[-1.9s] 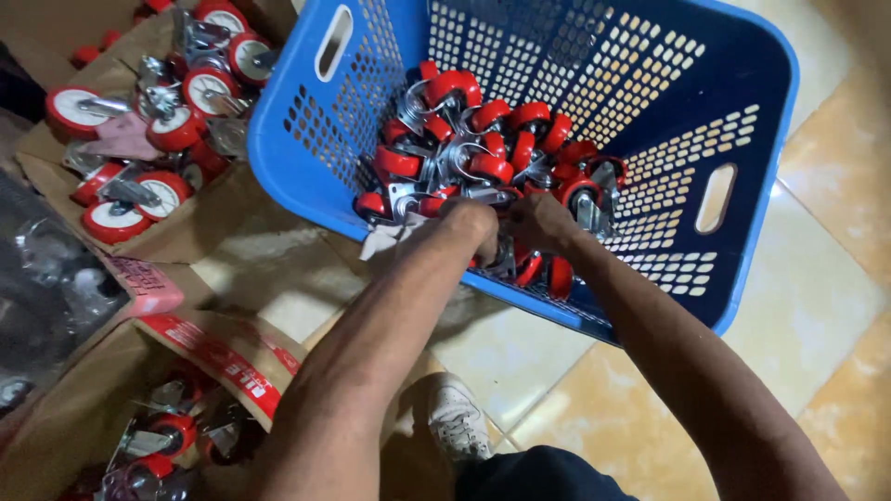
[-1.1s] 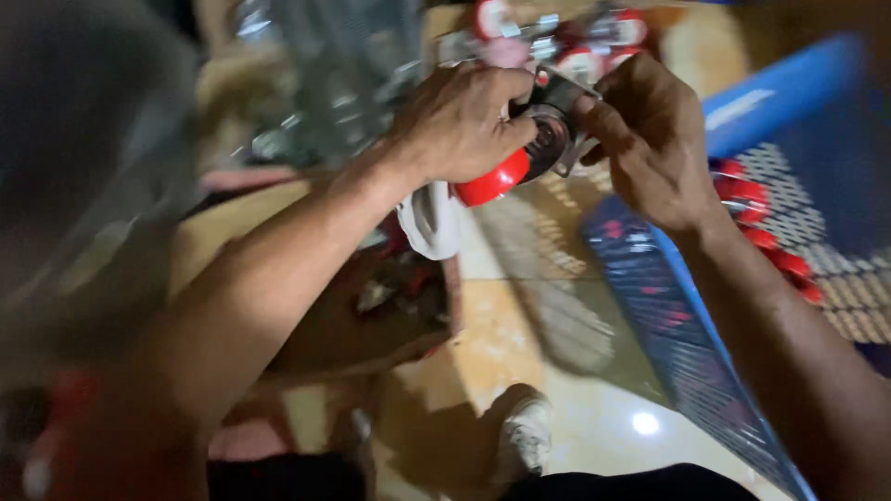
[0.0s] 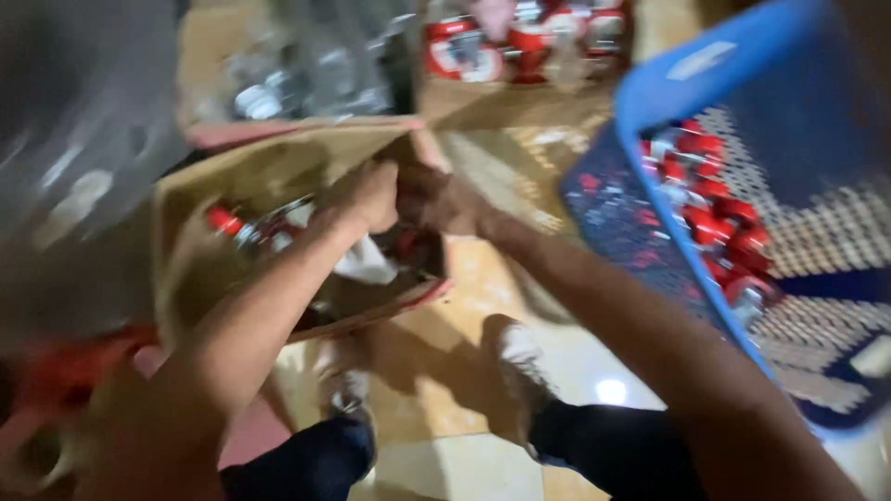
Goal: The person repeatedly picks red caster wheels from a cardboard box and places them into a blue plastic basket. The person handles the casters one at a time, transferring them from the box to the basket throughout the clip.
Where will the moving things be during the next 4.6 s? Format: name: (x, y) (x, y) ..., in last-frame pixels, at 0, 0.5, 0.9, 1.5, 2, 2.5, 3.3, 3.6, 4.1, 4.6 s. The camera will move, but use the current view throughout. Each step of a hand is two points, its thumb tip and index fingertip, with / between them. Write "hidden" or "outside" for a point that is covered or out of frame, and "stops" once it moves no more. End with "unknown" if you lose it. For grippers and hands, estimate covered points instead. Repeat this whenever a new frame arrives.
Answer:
pale cloth rag: (362, 260) (701, 216) (667, 291) (723, 291) (359, 255) hidden hidden (396, 231) stops
red caster wheel: hidden hidden (783, 318) (839, 271) (450, 174) (342, 250) (352, 238) stops
left hand: (400, 210)/(393, 203) (864, 291)/(877, 286) (798, 327)/(786, 326) (857, 276)/outside (458, 216)/(459, 163) (311, 264)/(309, 255) (637, 245)/(655, 193) (528, 216)/(506, 198) (261, 214)/(255, 212) (349, 229)/(345, 212)
right hand: (406, 214)/(404, 195) (856, 312)/(876, 295) (799, 332)/(814, 318) outside (481, 207)/(484, 173) (333, 262)/(329, 243) (825, 238)/(833, 213) (799, 303)/(821, 277) (771, 329)/(794, 305) (768, 324)/(795, 300)

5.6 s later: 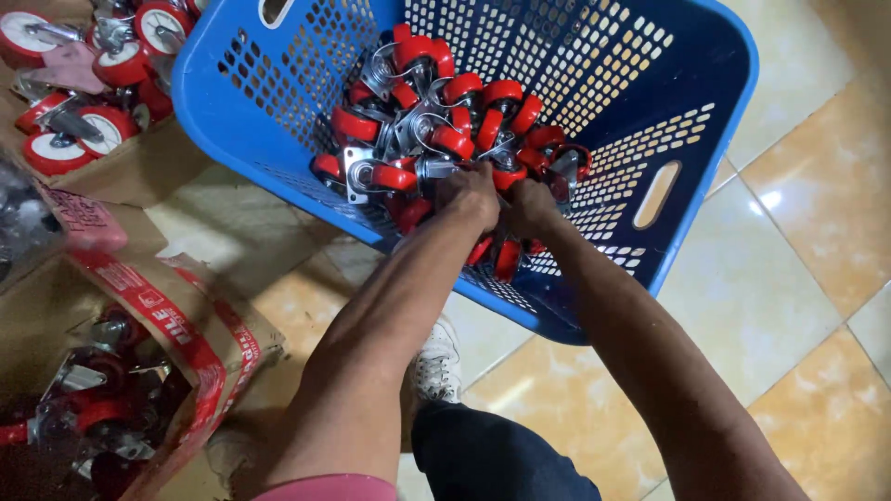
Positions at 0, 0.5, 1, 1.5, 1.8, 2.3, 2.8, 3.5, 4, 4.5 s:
red caster wheel: (504, 184) (157, 212) outside hidden hidden hidden hidden hidden hidden hidden
red caster wheel: hidden hidden hidden hidden hidden hidden (459, 138) outside outside outside
left hand: (485, 204)/(479, 171) (183, 236)/(127, 196) outside outside (123, 282)/(94, 225) (449, 165)/(457, 116) (446, 128)/(451, 123) outside outside outside
right hand: (510, 214)/(520, 202) (183, 218)/(171, 180) outside outside (112, 285)/(92, 265) (476, 170)/(488, 135) (458, 164)/(462, 130) outside outside outside

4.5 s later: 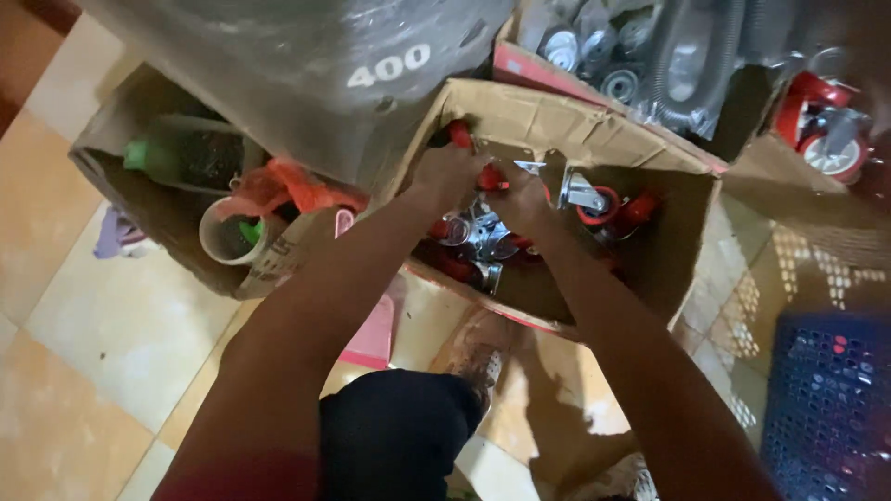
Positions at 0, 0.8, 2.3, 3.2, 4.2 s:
red caster wheel: hidden hidden outside (483, 202) hidden
left hand: (463, 193)/(477, 167) outside outside (471, 187)/(465, 190) outside
right hand: (483, 196)/(489, 169) outside outside (501, 205)/(508, 207) outside

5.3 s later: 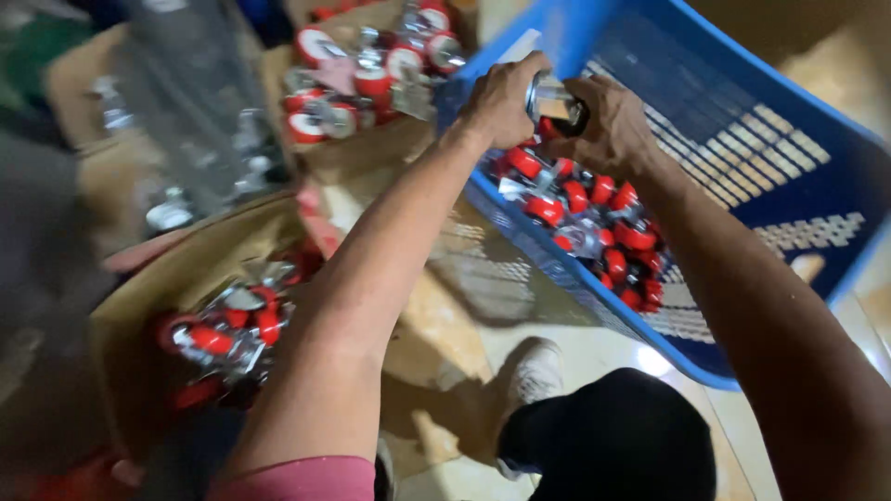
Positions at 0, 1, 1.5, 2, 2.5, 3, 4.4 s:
red caster wheel: (557, 106) (283, 276) hidden hidden hidden hidden hidden
red caster wheel: hidden hidden hidden hidden (610, 226) (643, 185) (281, 287)
left hand: (511, 122)/(546, 76) (261, 270)/(256, 249) (351, 148)/(331, 97) (613, 188)/(627, 153) (594, 226)/(607, 208) (620, 197)/(644, 166) (213, 352)/(216, 349)
right hand: (546, 158)/(559, 108) (286, 254)/(294, 256) (342, 147)/(319, 122) (648, 213)/(660, 183) (639, 225)/(634, 214) (646, 206)/(662, 173) (240, 347)/(236, 347)

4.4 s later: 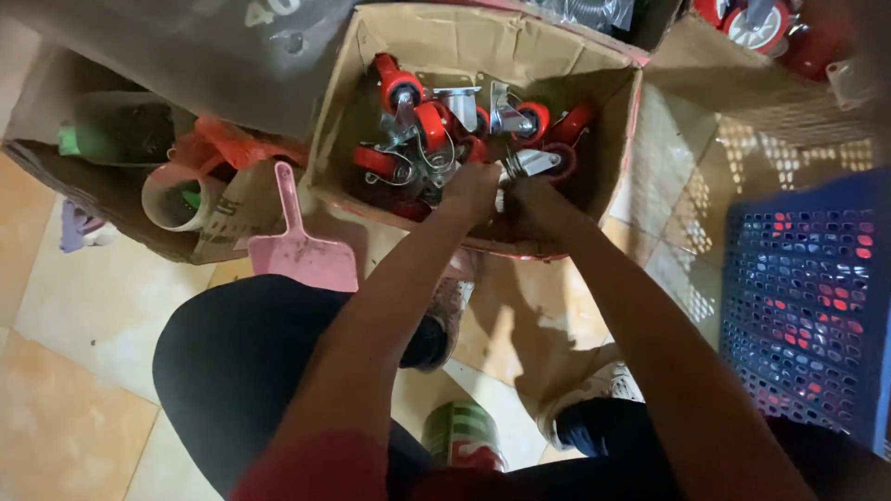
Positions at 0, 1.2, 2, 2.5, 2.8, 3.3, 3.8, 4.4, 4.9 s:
red caster wheel: hidden hidden outside outside (635, 128) (510, 194) hidden hidden hidden
left hand: (493, 189)/(489, 186) outside (883, 393)/outside outside (588, 156)/(644, 70) (482, 196)/(487, 181) (802, 216)/(869, 177) (890, 441)/outside (828, 420)/(821, 413)
right hand: (510, 204)/(502, 199) outside outside outside (679, 140)/(683, 135) (534, 208)/(540, 206) (855, 234)/(874, 204) outside (876, 444)/(848, 442)

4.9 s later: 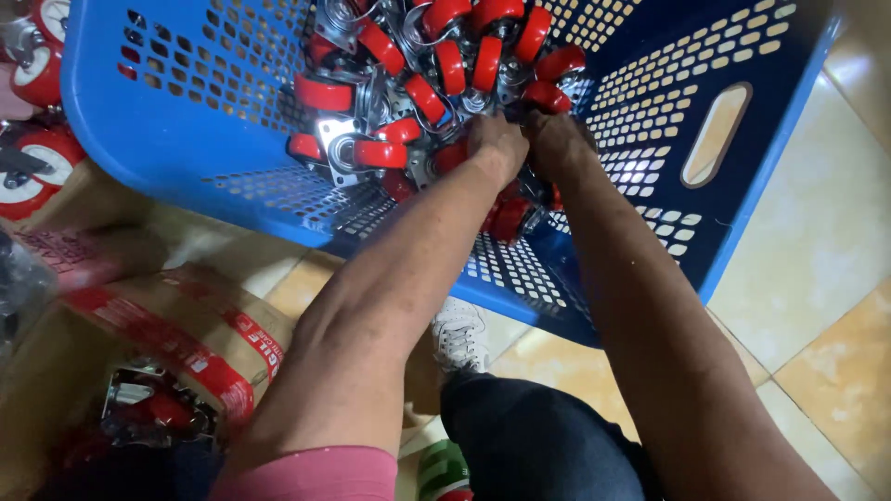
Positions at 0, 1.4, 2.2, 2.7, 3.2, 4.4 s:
red caster wheel: hidden (425, 138) (164, 131) outside (33, 450) outside
left hand: (502, 148)/(501, 145) (387, 156)/(390, 129) (165, 193)/(155, 147) outside (1, 494)/outside (281, 122)/(271, 84)
right hand: (526, 118)/(532, 132) (443, 163)/(444, 134) (221, 224)/(137, 144) outside (78, 382)/(90, 378) (274, 140)/(239, 91)

